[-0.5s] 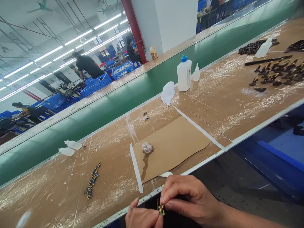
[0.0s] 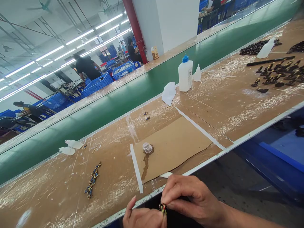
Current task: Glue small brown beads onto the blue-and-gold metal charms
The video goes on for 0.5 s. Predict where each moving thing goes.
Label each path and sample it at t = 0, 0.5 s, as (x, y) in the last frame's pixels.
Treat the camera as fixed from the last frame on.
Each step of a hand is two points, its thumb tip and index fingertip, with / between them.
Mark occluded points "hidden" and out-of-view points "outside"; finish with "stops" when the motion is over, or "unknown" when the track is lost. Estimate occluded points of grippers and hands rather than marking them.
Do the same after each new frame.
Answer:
right hand: (167, 203)/(162, 206) (171, 140)/(163, 136)

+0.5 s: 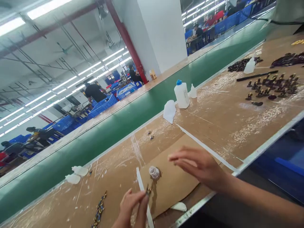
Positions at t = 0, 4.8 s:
right hand: (175, 164)/(167, 160) (169, 131)/(169, 131)

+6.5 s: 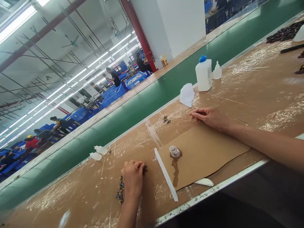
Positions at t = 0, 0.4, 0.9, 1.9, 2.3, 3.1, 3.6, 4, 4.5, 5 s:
blue-and-gold metal charm: hidden hidden hidden hidden hidden hidden hidden (114, 198) (130, 200) hidden
left hand: (143, 163)/(145, 165) (142, 162)/(144, 166) (143, 160)/(146, 163) (153, 196)/(154, 186) (153, 194)/(155, 184) (117, 200)/(117, 195) (119, 195)/(120, 194) (115, 202)/(115, 197) (127, 201)/(124, 197) unknown

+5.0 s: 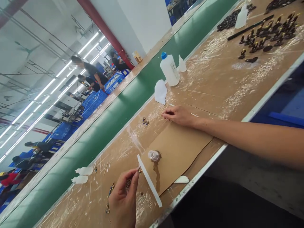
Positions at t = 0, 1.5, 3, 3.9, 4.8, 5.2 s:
blue-and-gold metal charm: hidden (151, 153) (142, 162) (139, 196) stops

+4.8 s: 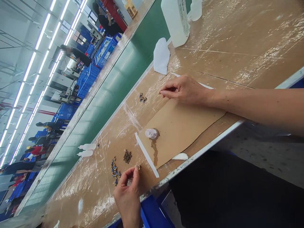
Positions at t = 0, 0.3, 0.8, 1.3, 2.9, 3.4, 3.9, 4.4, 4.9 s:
blue-and-gold metal charm: (139, 167) (139, 168) (139, 166) (139, 166) (158, 200) (145, 137) (140, 116) (138, 106) (138, 107)
right hand: (162, 93)/(161, 97) (163, 93)/(161, 96) (163, 92)/(160, 95) (163, 91)/(160, 94) (169, 198)/(162, 196) unknown

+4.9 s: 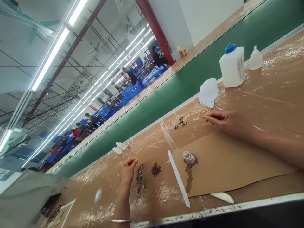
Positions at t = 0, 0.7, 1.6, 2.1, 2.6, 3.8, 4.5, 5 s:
left hand: (139, 158)/(138, 160) (143, 164)/(141, 164) (152, 168)/(154, 169) (152, 169)/(153, 169) (152, 174)/(155, 176) (151, 182)/(151, 179) (142, 163)/(143, 162) (164, 166)/(158, 161)

